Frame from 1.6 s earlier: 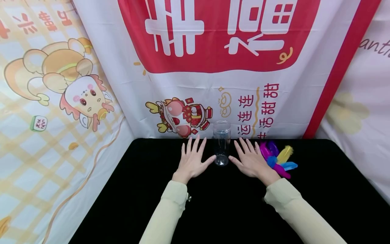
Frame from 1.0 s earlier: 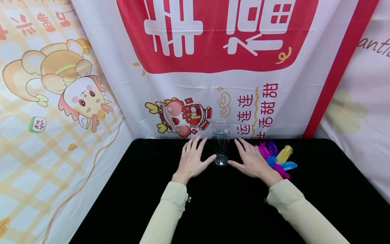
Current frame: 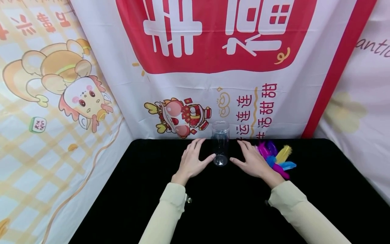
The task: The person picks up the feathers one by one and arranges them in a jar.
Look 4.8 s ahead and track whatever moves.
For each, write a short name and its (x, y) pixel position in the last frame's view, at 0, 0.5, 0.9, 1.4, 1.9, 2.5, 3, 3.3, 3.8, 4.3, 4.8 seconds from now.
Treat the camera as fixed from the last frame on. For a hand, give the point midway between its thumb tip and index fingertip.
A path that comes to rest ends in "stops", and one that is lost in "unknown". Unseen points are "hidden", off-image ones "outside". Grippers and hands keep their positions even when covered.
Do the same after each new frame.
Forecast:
left hand: (207, 146) (207, 145) (207, 146) (205, 145) (206, 143) (205, 139) (205, 136) (206, 134) (209, 133) (211, 131) (213, 130)
right hand: (232, 149) (235, 150) (240, 152) (245, 153) (255, 154) (264, 155) (271, 157) stops

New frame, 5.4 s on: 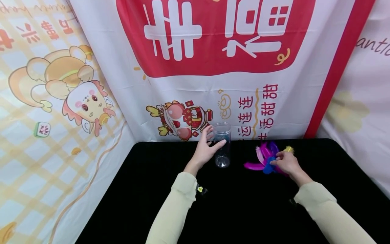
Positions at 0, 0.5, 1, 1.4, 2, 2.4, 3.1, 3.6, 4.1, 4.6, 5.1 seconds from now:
right hand: (271, 159) (268, 160) (268, 160) (268, 160) (271, 157) (270, 158) (270, 157) (268, 156) (266, 157) (265, 155) (264, 154)

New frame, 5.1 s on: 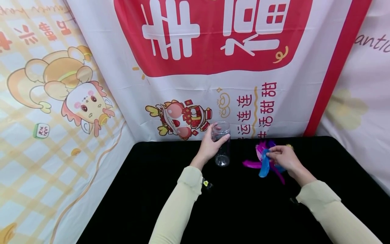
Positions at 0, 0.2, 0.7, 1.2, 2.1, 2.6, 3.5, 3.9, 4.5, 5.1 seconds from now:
blue feather: (265, 164) (265, 163) (263, 162) (260, 161) (256, 158) (255, 156) (253, 153) (252, 150) (252, 145) (250, 140)
right hand: (264, 152) (263, 152) (263, 151) (260, 151) (258, 148) (256, 146) (255, 141) (255, 139) (254, 135) (253, 130)

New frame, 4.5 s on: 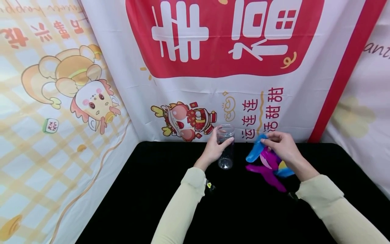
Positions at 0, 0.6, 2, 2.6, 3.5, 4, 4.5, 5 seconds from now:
blue feather: (257, 149) (256, 144) (253, 131) (252, 128) (249, 124) (247, 122) (244, 119) (242, 118)
right hand: (259, 139) (258, 134) (256, 122) (254, 119) (251, 115) (249, 112) (246, 111) (244, 110)

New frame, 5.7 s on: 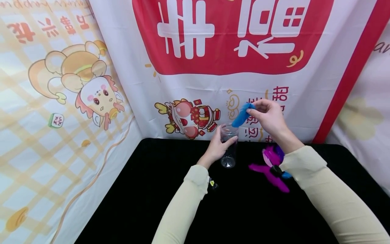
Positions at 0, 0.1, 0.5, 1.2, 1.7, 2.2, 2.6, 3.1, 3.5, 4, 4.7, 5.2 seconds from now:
blue feather: (243, 116) (242, 116) (240, 117) (238, 119) (237, 119) (236, 120) (234, 122) (234, 123) (234, 124) (233, 125) (232, 127) (232, 129)
right hand: (244, 109) (244, 109) (242, 109) (240, 111) (239, 112) (237, 113) (236, 114) (235, 114) (235, 115) (234, 116) (232, 118) (232, 120)

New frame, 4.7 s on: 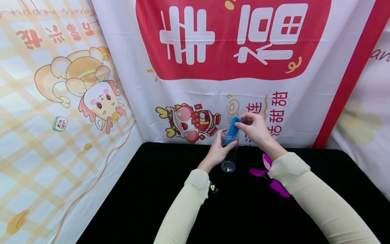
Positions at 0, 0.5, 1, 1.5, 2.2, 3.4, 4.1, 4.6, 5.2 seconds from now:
blue feather: (232, 131) (232, 132) (232, 134) (231, 136) (231, 160) stops
right hand: (232, 122) (232, 124) (230, 124) (229, 127) (229, 127) (233, 128) (236, 129) (238, 131) (241, 133)

